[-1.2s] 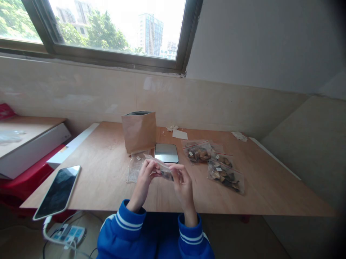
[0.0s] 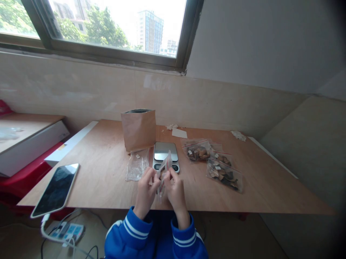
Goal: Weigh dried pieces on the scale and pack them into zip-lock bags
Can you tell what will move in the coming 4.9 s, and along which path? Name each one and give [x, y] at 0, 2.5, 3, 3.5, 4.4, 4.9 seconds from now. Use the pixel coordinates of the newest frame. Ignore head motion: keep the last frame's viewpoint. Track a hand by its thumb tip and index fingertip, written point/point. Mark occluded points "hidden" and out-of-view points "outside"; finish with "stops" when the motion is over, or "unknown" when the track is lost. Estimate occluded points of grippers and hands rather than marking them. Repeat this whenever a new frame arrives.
clear zip-lock bag for dried pieces: [164, 173] hidden [140, 154] stops
handful of brown dried pieces: hidden hidden [142, 148] [144, 145] [148, 106] [146, 108]
right hand: [170, 171]/[170, 181] [134, 155]/[132, 154] [136, 150]/[136, 148] [142, 146]/[139, 143] [143, 104]/[144, 102] [143, 108]/[142, 107]

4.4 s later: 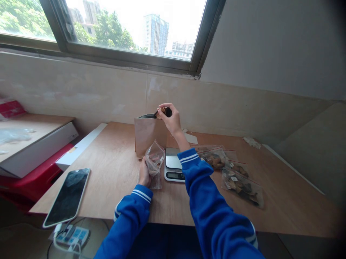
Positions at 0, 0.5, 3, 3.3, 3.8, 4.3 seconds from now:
right hand: [160, 110]/[160, 108] [157, 113]/[157, 112] [148, 171]/[151, 171] [151, 170]/[154, 172] [155, 174]/[147, 170] [155, 181]/[148, 173]

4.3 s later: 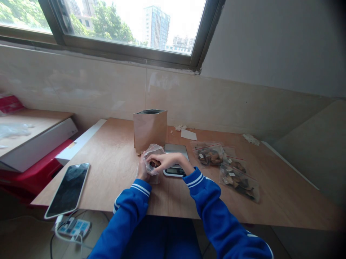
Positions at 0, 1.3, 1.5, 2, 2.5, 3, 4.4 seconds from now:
handful of brown dried pieces: [155, 163] [156, 155] [156, 155] [158, 123] [143, 109] hidden hidden
right hand: [153, 176]/[147, 168] [152, 162]/[150, 161] [152, 160]/[150, 159] [152, 124]/[151, 121] [138, 111]/[139, 110] [137, 113]/[144, 118] [152, 173]/[151, 171]

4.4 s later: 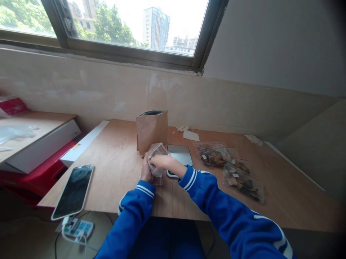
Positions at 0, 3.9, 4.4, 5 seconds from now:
clear zip-lock bag for dried pieces: [157, 160] [170, 172] [160, 170] [153, 169]
left hand: [149, 152]/[156, 151] [165, 156]/[163, 155] [154, 153]/[150, 153] [159, 168]/[158, 159]
right hand: [156, 174]/[155, 172] [169, 163]/[173, 160] [175, 167]/[172, 165] [205, 162]/[206, 159]

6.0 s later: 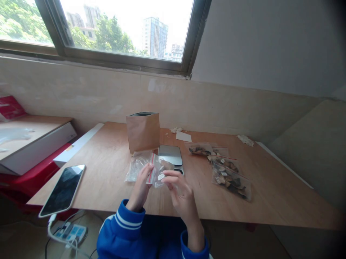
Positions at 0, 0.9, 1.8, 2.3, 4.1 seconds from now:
left hand: [153, 162]/[156, 166] [167, 180]/[170, 186] [164, 175]/[164, 182] [164, 175]/[164, 184] [175, 173]/[172, 170]
right hand: [169, 182]/[162, 184] [171, 173]/[166, 176] [167, 176]/[160, 179] [167, 178]/[160, 180] [178, 171]/[168, 166]

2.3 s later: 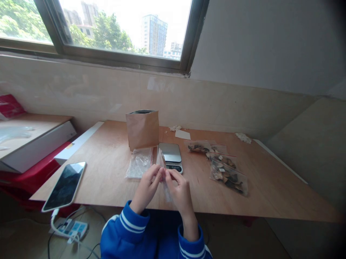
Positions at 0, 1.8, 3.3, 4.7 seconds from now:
clear zip-lock bag of dried pieces: [163, 170] [167, 171] [178, 166] [182, 170]
left hand: [163, 170]/[163, 179] [174, 168]/[171, 166] [163, 122]/[163, 122] [149, 112]/[149, 112]
right hand: [166, 172]/[160, 175] [177, 167]/[167, 163] [184, 168]/[180, 163] [185, 168]/[182, 162]

